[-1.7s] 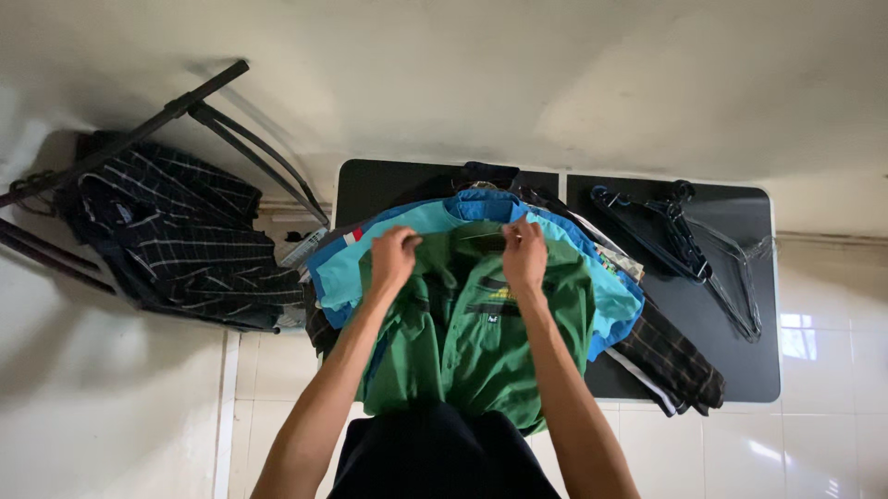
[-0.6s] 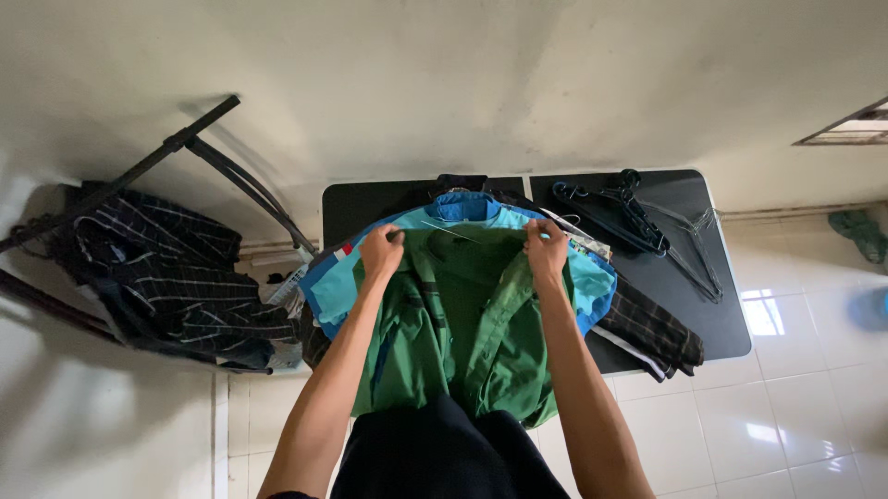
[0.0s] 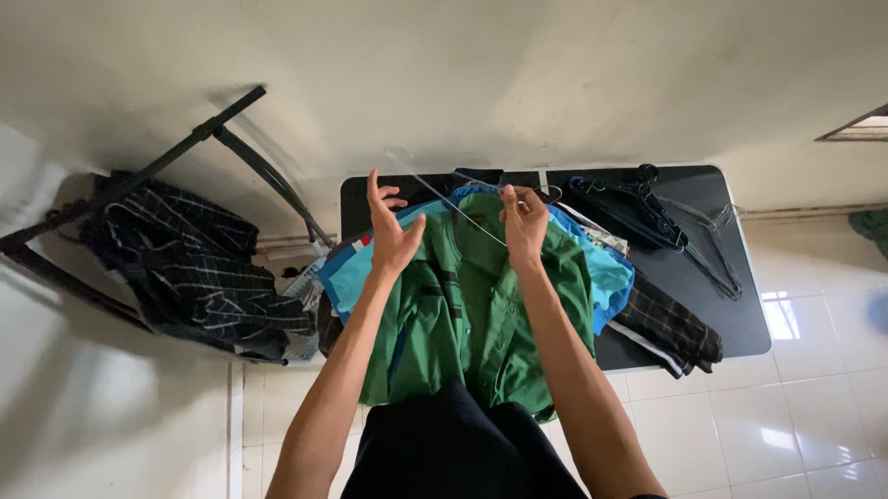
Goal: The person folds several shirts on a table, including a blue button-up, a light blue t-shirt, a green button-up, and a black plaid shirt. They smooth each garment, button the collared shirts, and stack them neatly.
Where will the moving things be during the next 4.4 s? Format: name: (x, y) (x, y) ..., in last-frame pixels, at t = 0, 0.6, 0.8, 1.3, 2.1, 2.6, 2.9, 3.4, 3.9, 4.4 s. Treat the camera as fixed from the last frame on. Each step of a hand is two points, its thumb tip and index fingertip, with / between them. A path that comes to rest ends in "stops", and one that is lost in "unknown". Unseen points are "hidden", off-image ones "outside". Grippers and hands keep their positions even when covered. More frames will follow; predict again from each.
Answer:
thin wire hanger: (475, 201) (510, 252) (528, 259) (635, 299) (665, 306) (665, 296) (677, 269) (696, 230) stops
left hand: (424, 211)/(373, 171) (464, 253)/(471, 220) (495, 266)/(497, 233) (580, 304)/(583, 272) (611, 307)/(622, 269) (614, 289)/(629, 255) (627, 264)/(644, 231) (655, 232)/(669, 198) (654, 227)/(654, 201) (658, 226)/(662, 203)
right hand: (508, 188)/(503, 196) (535, 225)/(539, 236) (559, 245)/(568, 237) (623, 334)/(674, 299) (658, 342)/(704, 317) (656, 327)/(703, 306) (668, 302)/(712, 282) (698, 265)/(739, 249) (685, 266)/(722, 251) (684, 265)/(722, 250)

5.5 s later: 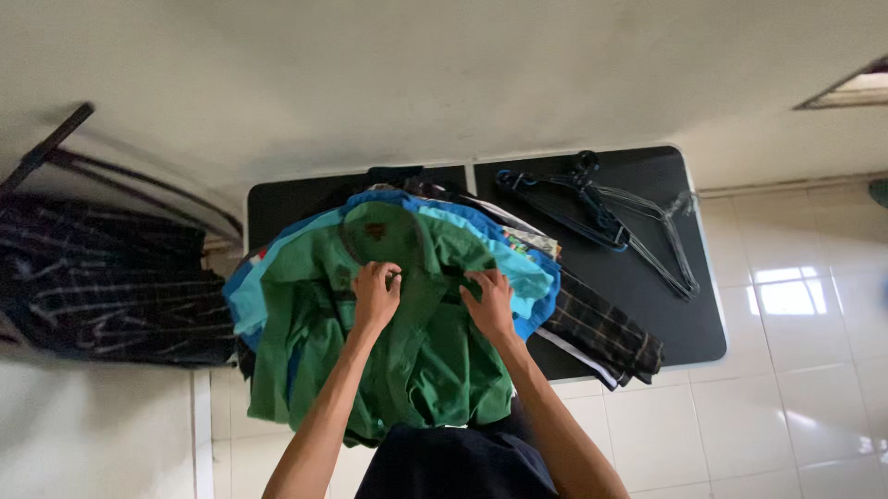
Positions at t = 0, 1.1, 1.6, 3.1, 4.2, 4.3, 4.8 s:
green button-up shirt: (395, 326) (406, 318) (408, 314) (392, 314) (391, 296) (393, 295) (388, 304)
left hand: (398, 276)/(397, 272) (388, 253)/(381, 252) (364, 293)/(367, 271) (386, 362)/(384, 360) (400, 395)/(388, 385) (397, 393)/(391, 384) (409, 419)/(408, 415)
right hand: (462, 290)/(467, 273) (458, 267)/(469, 283) (414, 265)/(415, 270) (446, 379)/(453, 365) (439, 392)/(448, 380) (448, 391)/(458, 382) (438, 393)/(446, 379)

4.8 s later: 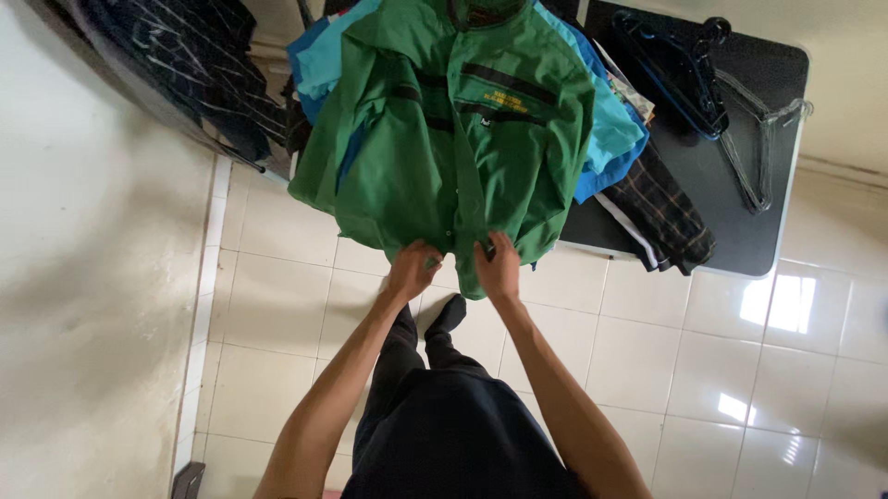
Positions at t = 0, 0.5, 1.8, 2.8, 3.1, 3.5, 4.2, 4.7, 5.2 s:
black plaid shirt with white lines: (201, 69) (201, 69) (201, 69) (201, 69) (195, 41) (208, 60) (222, 86) (219, 94) (242, 105)
left hand: (437, 266)/(437, 261) (359, 252)/(365, 249) (86, 195)/(94, 184) (8, 57)/outside (4, 47)/outside (1, 31)/outside (46, 17)/outside outside (104, 12)/(108, 1)
right hand: (478, 241)/(489, 231) (413, 271)/(411, 254) (188, 164)/(185, 138) (81, 32)/outside (91, 18)/outside (105, 27)/outside (80, 7)/outside (122, 50)/(118, 34) (168, 36)/outside

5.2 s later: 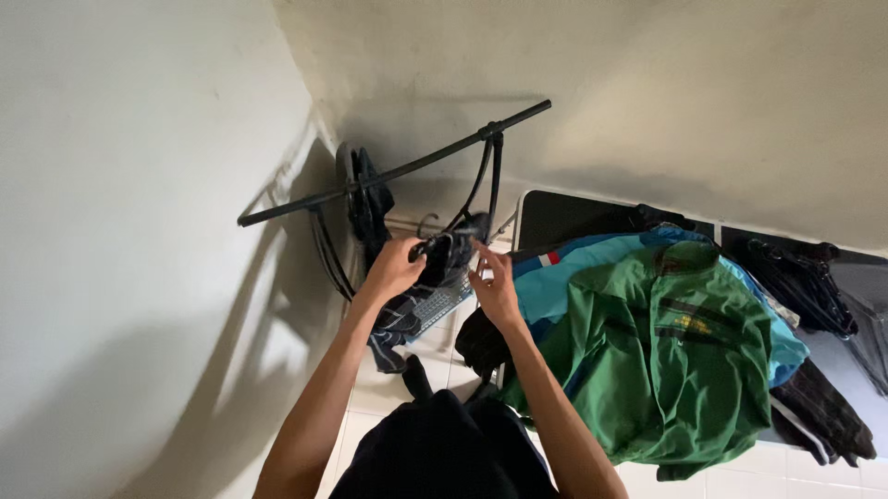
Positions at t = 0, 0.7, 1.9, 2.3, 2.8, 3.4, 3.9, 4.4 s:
black plaid shirt with white lines: (427, 277) (430, 298) (391, 347) (384, 377) (443, 416) (557, 479) (626, 489) (629, 463)
black plastic hanger: (433, 236) (445, 262) (394, 348) (380, 389) (451, 430) (620, 491) outside (735, 461)
left hand: (427, 256)/(423, 244) (416, 308)/(402, 272) (346, 376)/(347, 365) (349, 412)/(342, 406) (415, 451)/(411, 441) (576, 494)/(573, 481) outside (661, 475)/(645, 457)
right hand: (470, 274)/(474, 243) (480, 275)/(489, 263) (428, 354)/(432, 345) (409, 411)/(420, 392) (487, 475)/(499, 460) outside outside outside

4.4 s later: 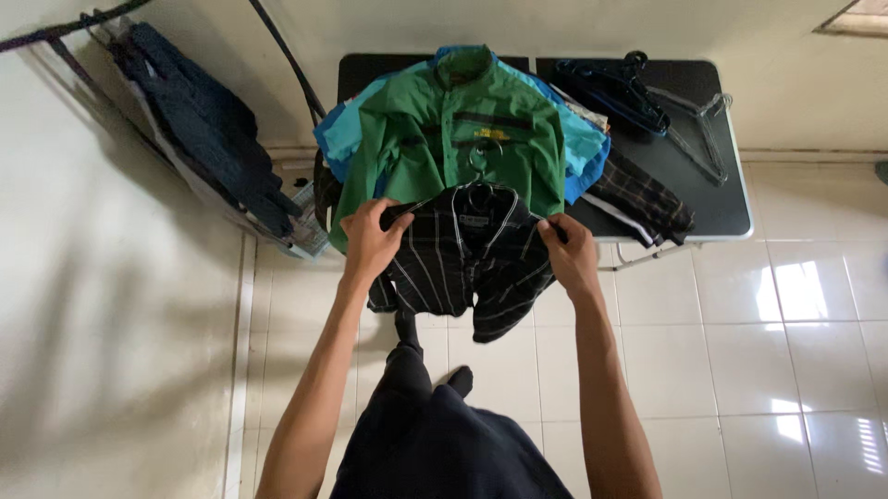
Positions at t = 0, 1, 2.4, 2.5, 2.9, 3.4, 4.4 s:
black plaid shirt with white lines: (465, 263) (423, 147) (444, 133) (440, 136) (438, 144) stops
black plastic hanger: (477, 186) (452, 13) stops
left hand: (411, 216)/(399, 207) (376, 45)/(369, 49) (436, 111)/(443, 81) (432, 109)/(445, 82) (437, 106)/(440, 97) (438, 97)/(438, 93) (429, 84)/(424, 85)
right hand: (541, 222)/(544, 228) (516, 51)/(526, 52) (503, 72)/(506, 76) (501, 74)/(503, 78) (498, 75)/(503, 78) (450, 97)/(457, 88) (486, 102)/(479, 106)

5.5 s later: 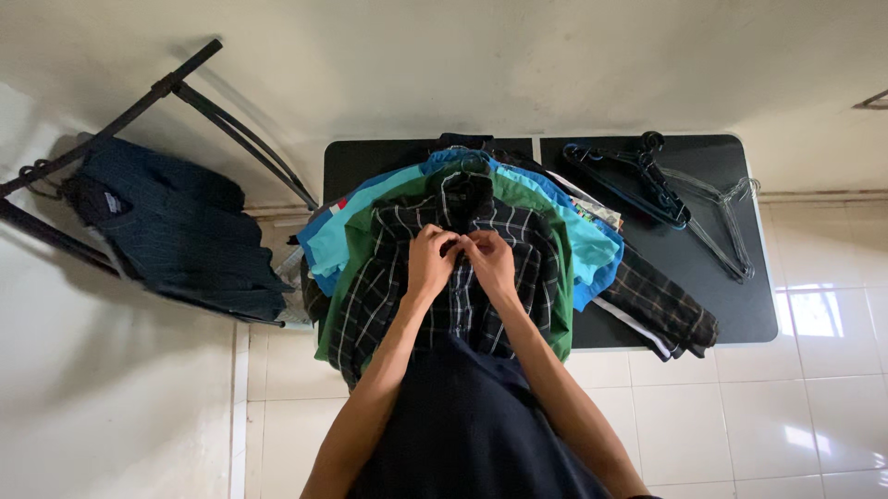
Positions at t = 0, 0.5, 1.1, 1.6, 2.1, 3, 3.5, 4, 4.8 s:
black plaid shirt with white lines: (451, 280) (450, 281) (449, 281) (451, 279) (453, 282) (447, 307) (448, 305) (448, 304) (445, 288)
left hand: (460, 244)/(457, 239) (431, 232)/(426, 237) (458, 264)/(460, 262) (457, 263)/(453, 263) (454, 263)/(449, 261) (457, 330)/(459, 319) (451, 323)/(451, 319) (435, 312)/(433, 310) (455, 340)/(454, 336)
right hand: (465, 237)/(469, 238) (482, 238)/(479, 241) (492, 236)/(490, 239) (462, 264)/(467, 263) (466, 264)/(462, 267) (487, 293)/(486, 293) (458, 330)/(466, 322) (479, 327)/(477, 324) (479, 342)/(478, 331)

